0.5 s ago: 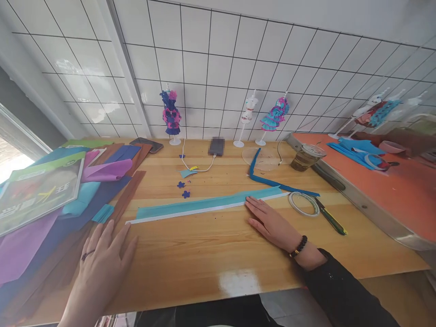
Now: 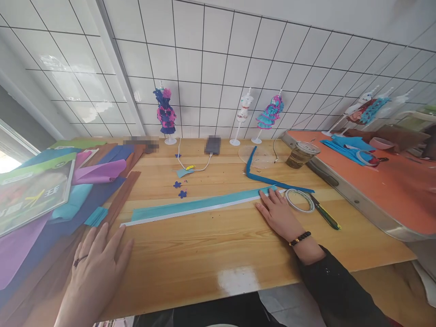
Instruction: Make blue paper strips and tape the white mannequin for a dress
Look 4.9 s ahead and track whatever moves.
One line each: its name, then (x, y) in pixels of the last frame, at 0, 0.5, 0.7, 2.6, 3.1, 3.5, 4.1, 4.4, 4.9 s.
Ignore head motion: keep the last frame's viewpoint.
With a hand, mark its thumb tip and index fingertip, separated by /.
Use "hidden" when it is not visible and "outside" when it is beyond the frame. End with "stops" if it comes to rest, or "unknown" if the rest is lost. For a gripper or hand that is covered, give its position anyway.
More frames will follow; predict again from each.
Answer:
long dark blue paper strip: (264, 181) (264, 181) (264, 181) (256, 176) (210, 199) (190, 211) (199, 198) (197, 194) (201, 192)
right hand: (258, 206)/(260, 192) (265, 202)/(267, 192) (249, 211)/(246, 199) (253, 177)/(250, 170) (211, 214)/(200, 207) (200, 224)/(189, 220) (223, 197)/(211, 189) (215, 203)/(210, 194) (220, 196)/(216, 196)

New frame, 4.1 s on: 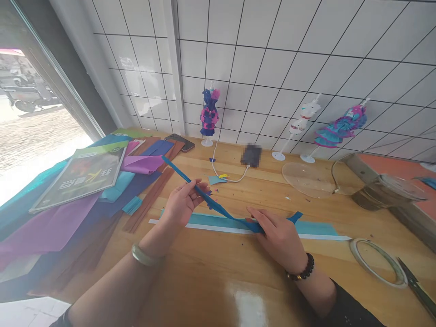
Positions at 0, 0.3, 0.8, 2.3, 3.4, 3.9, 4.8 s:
long dark blue paper strip: (232, 218) (230, 214) (237, 214) (245, 217) (240, 222) (240, 219) (249, 209)
left hand: (196, 182)/(200, 181) (181, 176)/(184, 174) (199, 183)/(201, 179) (208, 189)/(212, 190) (187, 174)/(192, 172) (176, 171)/(184, 170) (188, 176)/(187, 168)
right hand: (261, 224)/(247, 210) (250, 229)/(246, 215) (258, 223)/(252, 221) (267, 224)/(258, 224) (247, 228)/(242, 218) (252, 224)/(242, 217) (263, 215)/(255, 209)

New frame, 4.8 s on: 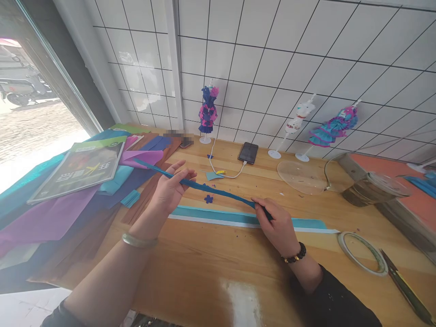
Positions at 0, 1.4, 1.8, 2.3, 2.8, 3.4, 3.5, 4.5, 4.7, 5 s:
long dark blue paper strip: (244, 201) (250, 196) (248, 200) (232, 212) (231, 220) (222, 245) (225, 245) (220, 226) (225, 224) (239, 226)
left hand: (187, 169)/(185, 162) (193, 179)/(194, 169) (186, 174)/(186, 169) (176, 172)/(178, 169) (180, 173)/(177, 167) (198, 178)/(197, 171) (194, 176)/(192, 169) (177, 171)/(176, 166) (176, 169)/(178, 167) (178, 170)/(182, 169)
right hand: (258, 208)/(250, 203) (266, 203)/(260, 198) (262, 207)/(254, 201) (250, 223)/(237, 217) (244, 229)/(234, 221) (233, 219)/(228, 210) (222, 229)/(218, 215) (224, 232)/(232, 249) (228, 229)/(236, 249) (244, 233)/(247, 250)

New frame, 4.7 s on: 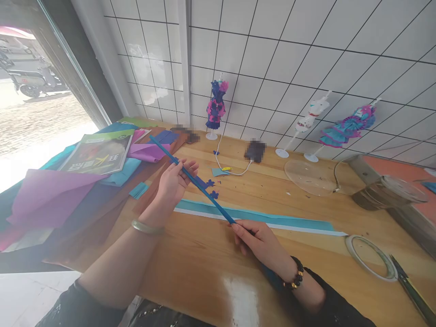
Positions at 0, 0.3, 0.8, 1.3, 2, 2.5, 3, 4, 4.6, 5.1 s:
long dark blue paper strip: (230, 220) (247, 222) (282, 240) (304, 237) (301, 253) (306, 253) (296, 251) (289, 244) (281, 241) (281, 241)
left hand: (183, 164)/(185, 161) (185, 164)/(189, 164) (200, 169)/(204, 171) (219, 188)/(218, 185) (226, 199)/(224, 193) (223, 198)/(223, 192) (167, 189)/(171, 183) (172, 200)/(171, 200) (171, 194)/(171, 196) (165, 182)/(171, 179)
right hand: (234, 225)/(241, 245) (250, 230)/(252, 246) (301, 260)/(306, 283) (336, 258)/(329, 249) (228, 201)/(221, 203) (228, 204)/(223, 208) (221, 212)/(217, 217) (212, 228)/(208, 231) (197, 229)/(193, 225) (157, 208)/(159, 213)

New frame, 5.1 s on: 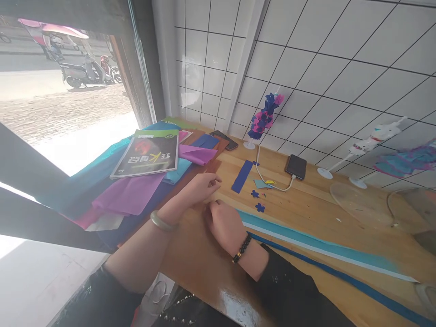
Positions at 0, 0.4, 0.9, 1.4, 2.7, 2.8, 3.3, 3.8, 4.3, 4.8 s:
long dark blue paper strip: (312, 263) (312, 263) (312, 263) (312, 263) (312, 263) (312, 263) (312, 263) (331, 283) (320, 281) (300, 281)
white tape backing strip: (300, 244) (304, 245) (306, 247) (303, 246) (314, 247) (312, 247) (303, 245) stops
left hand: (219, 186)/(221, 183) (218, 182)/(220, 180) (220, 184)/(222, 183) (222, 187)/(222, 187) (227, 200)/(229, 196) (226, 200)/(229, 196) (224, 199)/(224, 202) (241, 209)/(246, 210) (248, 234)/(250, 231) (235, 238)/(237, 238)
right hand: (211, 211)/(210, 216) (217, 214)/(210, 214) (219, 212)/(219, 216) (245, 217)/(244, 223) (429, 277)/(426, 288) (429, 281)/(424, 289) (321, 263)/(310, 251) (284, 258)/(275, 253) (285, 256)/(277, 245) (322, 287)/(317, 289)

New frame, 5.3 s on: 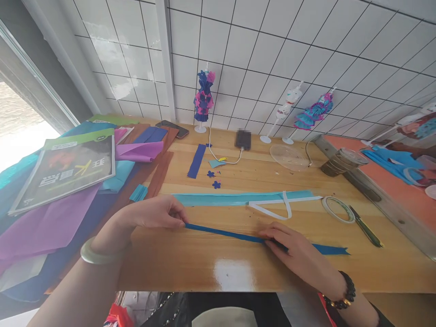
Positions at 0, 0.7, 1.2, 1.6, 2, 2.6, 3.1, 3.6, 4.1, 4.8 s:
long dark blue paper strip: (262, 240) (281, 240) (305, 246) (306, 245) (308, 245) (291, 236) (301, 241) (300, 241) (295, 239) (299, 244)
left hand: (182, 225)/(186, 227) (180, 222)/(185, 225) (176, 220)/(180, 221) (175, 219)/(178, 221) (174, 219)/(176, 221) (169, 205)/(171, 208) (170, 198)/(167, 203) (169, 206)/(171, 207) (166, 205)/(166, 209) (167, 205)/(163, 208)
right hand: (270, 242)/(259, 239) (206, 220)/(200, 228) (202, 221)/(203, 230) (191, 220)/(194, 227) (192, 228)/(193, 228) (185, 215)/(186, 220) (183, 205)/(190, 212) (184, 205)/(190, 212) (189, 203)/(191, 209) (193, 203)/(198, 209)

